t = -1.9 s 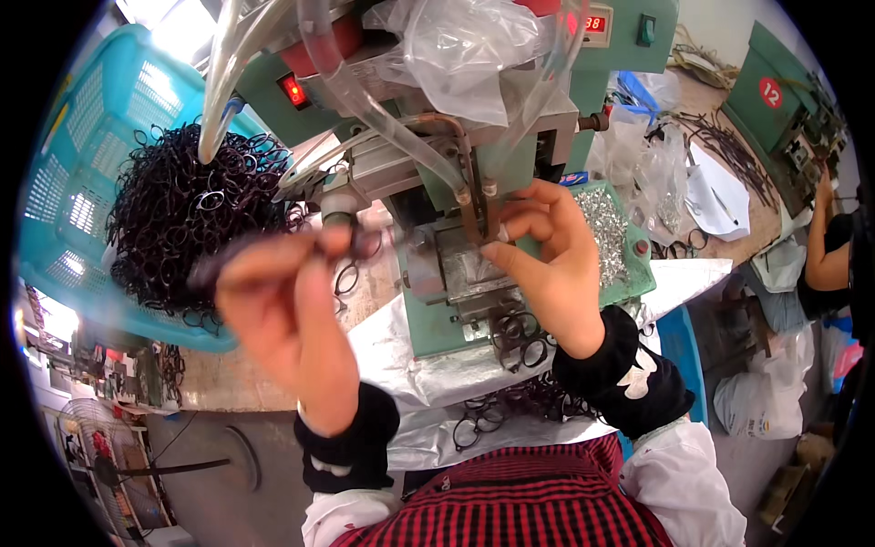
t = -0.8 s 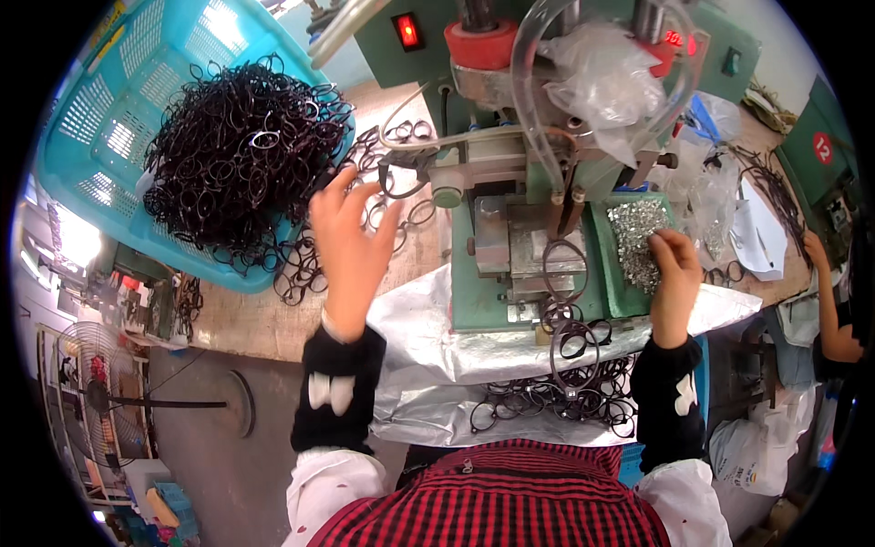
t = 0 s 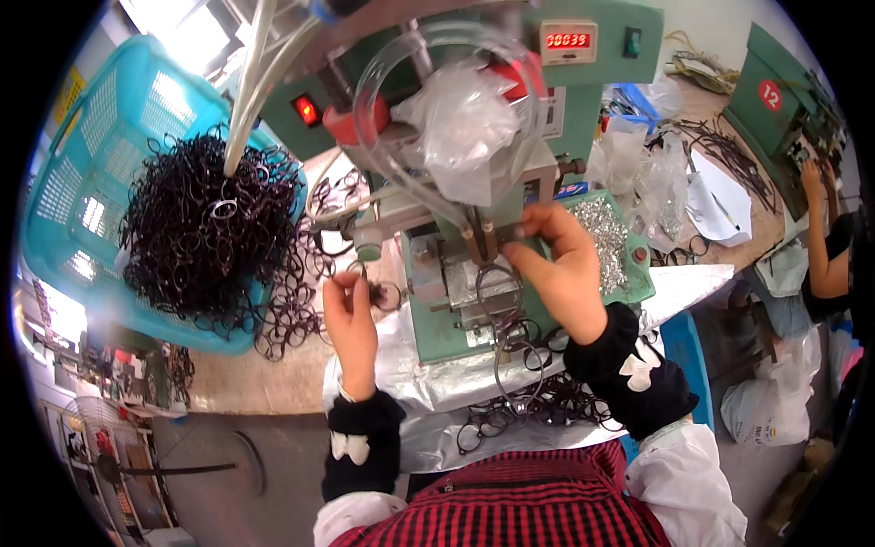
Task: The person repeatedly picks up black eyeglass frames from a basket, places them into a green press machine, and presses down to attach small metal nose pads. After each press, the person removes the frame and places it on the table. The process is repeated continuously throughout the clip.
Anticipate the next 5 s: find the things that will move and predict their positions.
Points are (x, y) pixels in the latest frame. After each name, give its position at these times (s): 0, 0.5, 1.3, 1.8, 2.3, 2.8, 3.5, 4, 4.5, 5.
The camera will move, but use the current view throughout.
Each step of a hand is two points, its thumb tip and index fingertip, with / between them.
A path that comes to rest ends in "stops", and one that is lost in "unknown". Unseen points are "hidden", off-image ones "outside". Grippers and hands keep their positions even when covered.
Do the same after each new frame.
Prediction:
black eyeglass frame: (364, 291) (327, 266) (510, 333) (509, 332) (509, 332) (509, 332) hidden hidden hidden hidden
black eyeglass frame: hidden hidden hidden hidden (325, 257) (323, 282) (507, 328) stops
black eyeglass frame: hidden hidden hidden hidden hidden hidden hidden hidden (330, 284) (358, 305)
left hand: (358, 281)/(358, 280) (328, 272)/(312, 253) (469, 389)/(472, 382) (317, 243)/(310, 241) (343, 272)/(337, 264) (313, 297)/(312, 289) (508, 351)/(510, 345) (271, 318)/(259, 316) (341, 292)/(339, 293) (355, 298)/(355, 298)
right hand: (509, 252)/(515, 221) (492, 258)/(504, 212) (612, 242)/(609, 235) (582, 246)/(583, 234) (574, 281)/(572, 263) (495, 262)/(506, 215) (590, 254)/(588, 248) (603, 240)/(603, 232) (624, 282)/(625, 271) (503, 262)/(515, 221)

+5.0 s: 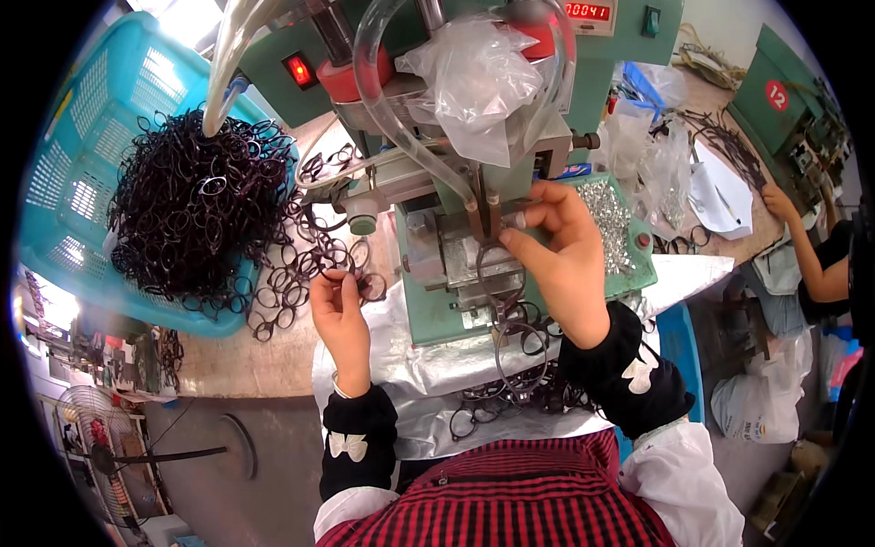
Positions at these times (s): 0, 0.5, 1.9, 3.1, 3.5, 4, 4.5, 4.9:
black eyeglass frame: (349, 283) (496, 356) (531, 316) hidden hidden hidden hidden hidden
black eyeglass frame: hidden hidden (264, 293) (514, 307) (509, 316) stops
black eyeglass frame: hidden hidden hidden hidden hidden hidden (282, 276) (317, 295)
left hand: (345, 275)/(346, 276) (476, 364)/(479, 360) (269, 305)/(270, 299) (513, 329)/(513, 331) (498, 354)/(509, 340) (287, 301)/(291, 295) (288, 280)/(282, 274) (315, 285)/(322, 283)
right hand: (505, 238)/(519, 196) (524, 258)/(514, 210) (630, 259)/(632, 251) (596, 238)/(598, 223) (576, 218)/(573, 207) (579, 211)/(579, 197) (622, 263)/(623, 251) (511, 242)/(528, 199)

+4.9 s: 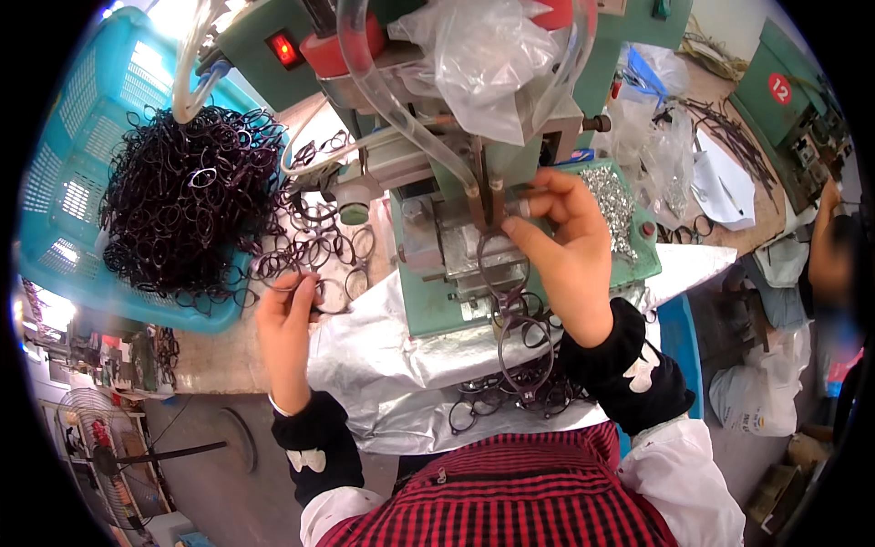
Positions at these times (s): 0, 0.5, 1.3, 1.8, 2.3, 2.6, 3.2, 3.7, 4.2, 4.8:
black eyeglass frame: (309, 290) (465, 371) (511, 309) (511, 309) (511, 309) (511, 309) hidden hidden hidden hidden
black eyeglass frame: hidden hidden hidden hidden (308, 214) (295, 263) (509, 304) (511, 311) stops
black eyeglass frame: hidden hidden hidden hidden hidden hidden hidden hidden (315, 247) (334, 272)
left hand: (306, 279)/(313, 277) (433, 312)/(483, 313) (369, 366)/(366, 356) (332, 215)/(320, 218) (314, 229)/(308, 225) (281, 268)/(281, 268) (504, 328)/(503, 329) (329, 358)/(327, 349) (333, 251)/(323, 258) (331, 272)/(331, 270)
right hand: (509, 230)/(526, 185) (521, 256)/(513, 211) (609, 205)/(606, 194) (607, 230)/(607, 219) (505, 222)/(516, 169) (502, 223)/(515, 170) (597, 225)/(599, 217) (633, 218)/(628, 206) (596, 224)/(597, 211) (504, 226)/(519, 178)

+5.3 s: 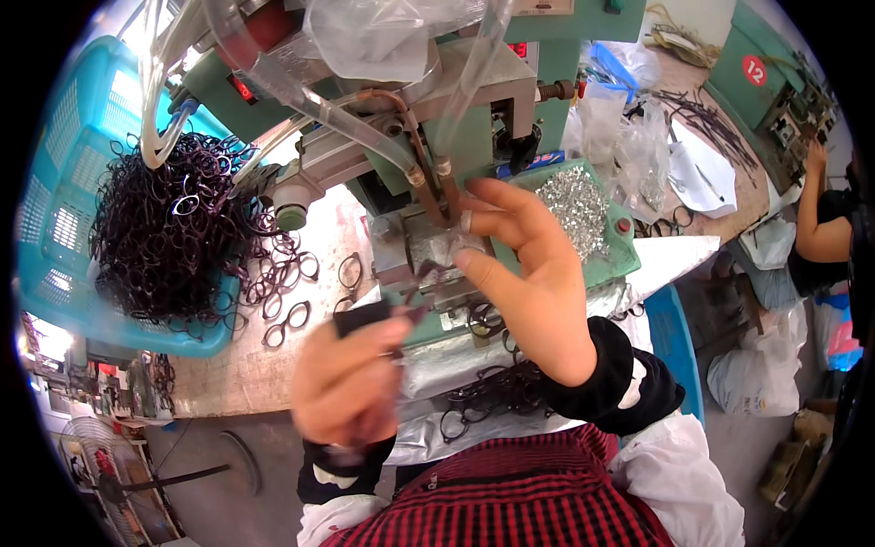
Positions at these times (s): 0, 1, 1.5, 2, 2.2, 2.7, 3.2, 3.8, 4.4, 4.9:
black eyeglass frame: (390, 335) (281, 227) (282, 228) (287, 221) (456, 336) (475, 311) (484, 318) (484, 318) (484, 318) hidden
black eyeglass frame: hidden hidden hidden hidden hidden hidden hidden (258, 314) (269, 288) (257, 232)
left hand: (393, 376)/(383, 363) (256, 250)/(246, 226) (272, 244)/(264, 225) (287, 237)/(279, 227) (436, 351)/(436, 345) (467, 329)/(473, 327) (293, 312)/(283, 302) (266, 317)/(262, 313) (275, 285)/(292, 264) (270, 222)/(297, 194)
right hand: (461, 252)/(474, 186) (454, 243)/(472, 179) (456, 230)/(470, 180) (468, 239)/(474, 184) (527, 242)/(499, 205) (548, 229)/(551, 218) (574, 220)/(578, 213) (579, 220)/(578, 215) (472, 226)/(487, 167) (458, 237)/(466, 175)

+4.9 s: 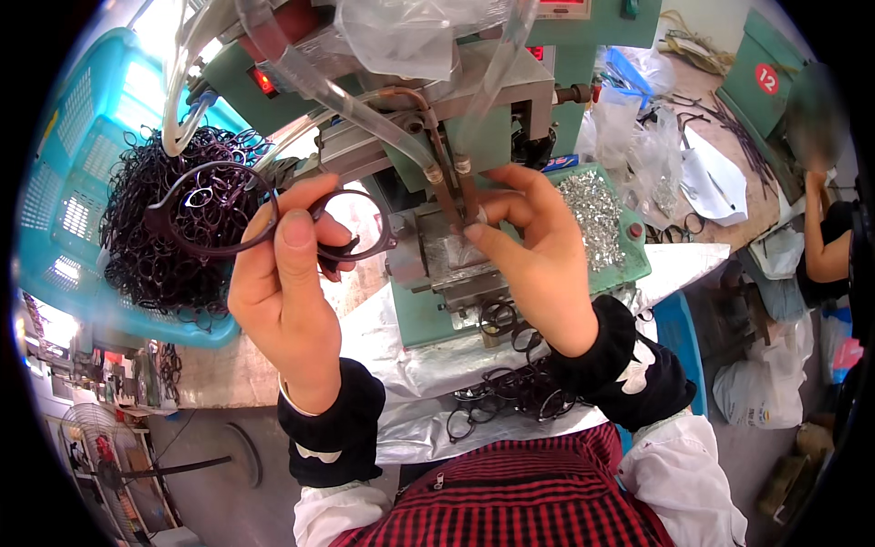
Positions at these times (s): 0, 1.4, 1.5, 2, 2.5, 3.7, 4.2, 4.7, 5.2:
black eyeglass frame: (280, 219) (499, 314) (496, 314) (496, 314) (496, 314) hidden hidden hidden hidden
black eyeglass frame: hidden (304, 313) (304, 313) (304, 313) (315, 301) (492, 314) stops
black eyeglass frame: hidden hidden hidden hidden hidden hidden hidden (320, 278) (347, 290)
left hand: (292, 211)/(319, 185) (460, 322)/(487, 335) (385, 344)/(392, 345) (277, 307)/(275, 303) (309, 298)/(311, 294) (481, 289)/(508, 309) (265, 310)/(265, 305) (323, 279)/(315, 277) (340, 287)/(359, 286)
right hand: (475, 236)/(485, 175) (571, 218)/(574, 208) (593, 217)/(599, 207) (582, 214)/(581, 204) (524, 232)/(521, 216) (568, 231)/(569, 219) (599, 209)/(600, 201) (627, 260)/(628, 248) (492, 235)/(504, 185)

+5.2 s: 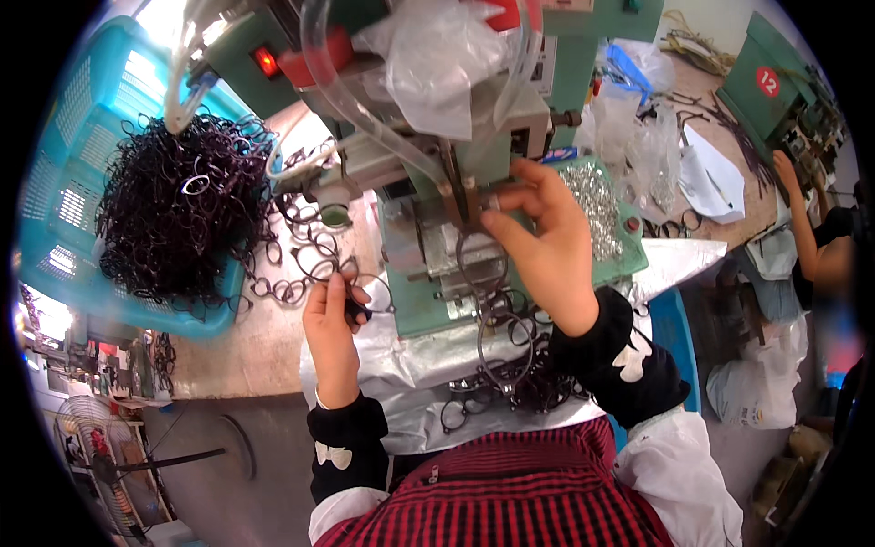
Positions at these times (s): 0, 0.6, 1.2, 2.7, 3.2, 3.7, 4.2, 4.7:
black eyeglass frame: (342, 280) (500, 334) (496, 306) (496, 306) hidden hidden hidden hidden
black eyeglass frame: hidden hidden hidden (279, 275) (498, 308) (507, 300) (498, 303) (498, 303)
black eyeglass frame: hidden hidden hidden hidden hidden hidden (273, 266) (302, 260)
left hand: (334, 277)/(354, 276) (478, 309)/(510, 332) (464, 355)/(475, 356) (252, 294)/(242, 270) (479, 331)/(481, 332) (489, 363)/(486, 336) (298, 267)/(296, 265) (295, 244)/(291, 248)
right hand: (489, 225)/(502, 176) (535, 218)/(533, 195) (561, 204)/(562, 194) (479, 226)/(491, 172) (573, 228)/(574, 207) (573, 205)/(570, 192) (578, 214)/(577, 204) (551, 236)/(549, 204)

